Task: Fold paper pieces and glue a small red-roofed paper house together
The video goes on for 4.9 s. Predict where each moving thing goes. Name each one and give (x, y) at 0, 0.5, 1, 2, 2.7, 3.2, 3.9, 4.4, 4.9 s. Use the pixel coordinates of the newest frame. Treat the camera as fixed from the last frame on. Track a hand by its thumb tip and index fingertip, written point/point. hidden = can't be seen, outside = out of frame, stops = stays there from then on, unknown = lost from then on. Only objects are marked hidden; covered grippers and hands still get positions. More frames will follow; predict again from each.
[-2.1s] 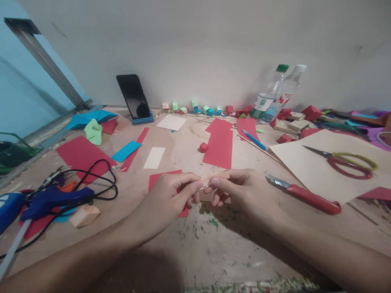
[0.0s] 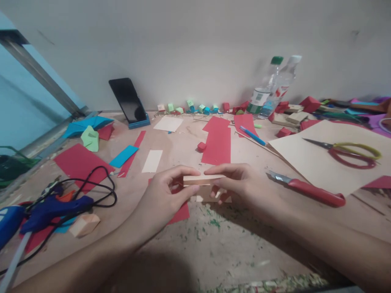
left hand: (201, 185)/(201, 177) (199, 183)/(197, 185) (197, 180)/(198, 186) (200, 180)/(197, 199) (201, 182)/(197, 203) (200, 181)/(195, 203) (200, 177)/(202, 178) (200, 179)/(201, 184) (201, 182)/(202, 191)
right hand: (207, 180)/(203, 177) (205, 176)/(211, 186) (206, 176)/(209, 190) (204, 181)/(205, 195) (201, 187)/(206, 200) (202, 184)/(207, 202) (205, 182)/(196, 179) (201, 182)/(197, 190) (201, 186)/(204, 197)

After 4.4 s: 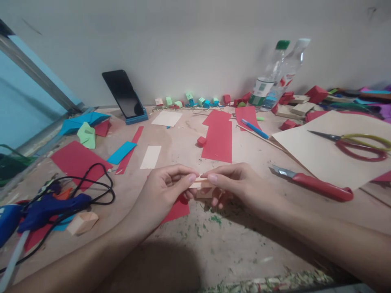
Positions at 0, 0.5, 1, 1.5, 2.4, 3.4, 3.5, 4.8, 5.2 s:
small peach paper strip: (201, 182) (202, 183) (201, 182) (200, 181) (202, 181) (205, 177) (205, 177) (206, 191) (204, 193)
left hand: (200, 175)/(201, 180) (202, 178)/(202, 188) (199, 175)/(195, 198) (202, 185)/(202, 180) (200, 180)/(204, 182) (197, 173)/(194, 189) (198, 173)/(196, 189) (206, 191)/(206, 197) (203, 188)/(203, 191)
right hand: (201, 178)/(197, 187) (201, 183)/(205, 193) (202, 182)/(208, 198) (204, 178)/(210, 195) (206, 182)/(201, 191) (212, 175)/(213, 189) (212, 175)/(212, 190) (206, 190)/(204, 201) (212, 195)/(206, 203)

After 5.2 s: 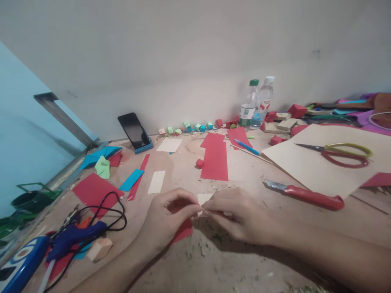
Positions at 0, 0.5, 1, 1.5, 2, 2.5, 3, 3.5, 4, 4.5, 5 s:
left hand: (200, 206)/(199, 209) (196, 204)/(203, 204) (198, 204)/(203, 208) (199, 205)/(205, 204) (200, 207)/(204, 212) (201, 211)/(201, 216) (203, 216)/(204, 218) (201, 213)/(204, 212) (205, 211)/(199, 213) (202, 213)/(202, 222) (196, 206)/(196, 207)

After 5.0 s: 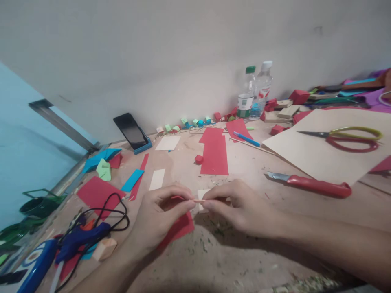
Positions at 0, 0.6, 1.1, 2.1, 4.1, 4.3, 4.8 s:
small peach paper strip: (199, 201) (200, 203) (199, 198) (204, 200) (204, 177) (200, 189) (199, 195)
left hand: (195, 202)/(195, 203) (194, 198)/(199, 209) (190, 192)/(191, 206) (196, 199)/(199, 214) (208, 211)/(215, 195) (200, 189)/(200, 184) (195, 193)/(197, 200)
right hand: (203, 203)/(201, 215) (204, 203)/(207, 219) (205, 196)/(207, 212) (202, 200)/(204, 207) (202, 178)/(206, 186) (199, 188)/(205, 197) (200, 197)/(201, 204)

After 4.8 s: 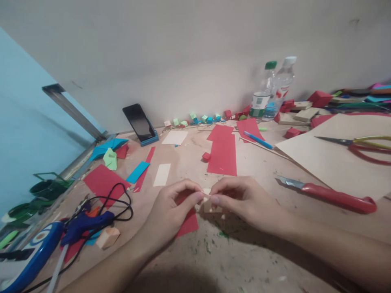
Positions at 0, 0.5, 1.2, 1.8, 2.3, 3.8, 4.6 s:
small peach paper strip: (206, 196) (207, 198) (208, 201) (210, 206) (210, 211) (208, 205) (208, 204)
left hand: (203, 193)/(204, 201) (204, 199)/(208, 198) (201, 200)/(210, 206) (204, 206)/(208, 208) (209, 214)/(213, 216) (203, 204)/(210, 209) (202, 200)/(209, 205)
right hand: (208, 198)/(209, 205) (209, 200)/(206, 207) (211, 201)/(211, 208) (213, 206)/(211, 215) (216, 206)/(215, 212) (214, 207)/(210, 215) (213, 202)/(208, 210)

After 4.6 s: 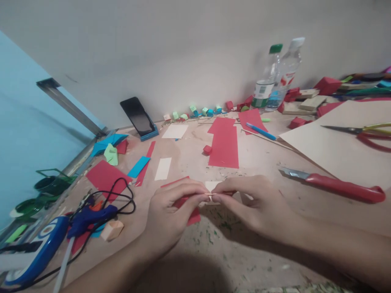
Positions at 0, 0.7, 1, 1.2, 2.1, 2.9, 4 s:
left hand: (204, 192)/(211, 197) (209, 199)/(216, 199) (209, 202)/(215, 205) (213, 205)/(214, 205) (210, 196)/(210, 192) (210, 200)/(210, 202) (209, 200)/(211, 204)
right hand: (215, 194)/(210, 202) (220, 193)/(214, 199) (216, 197)/(214, 204) (215, 199)/(216, 205) (211, 199)/(208, 209) (209, 201)/(214, 214) (209, 199)/(211, 212)

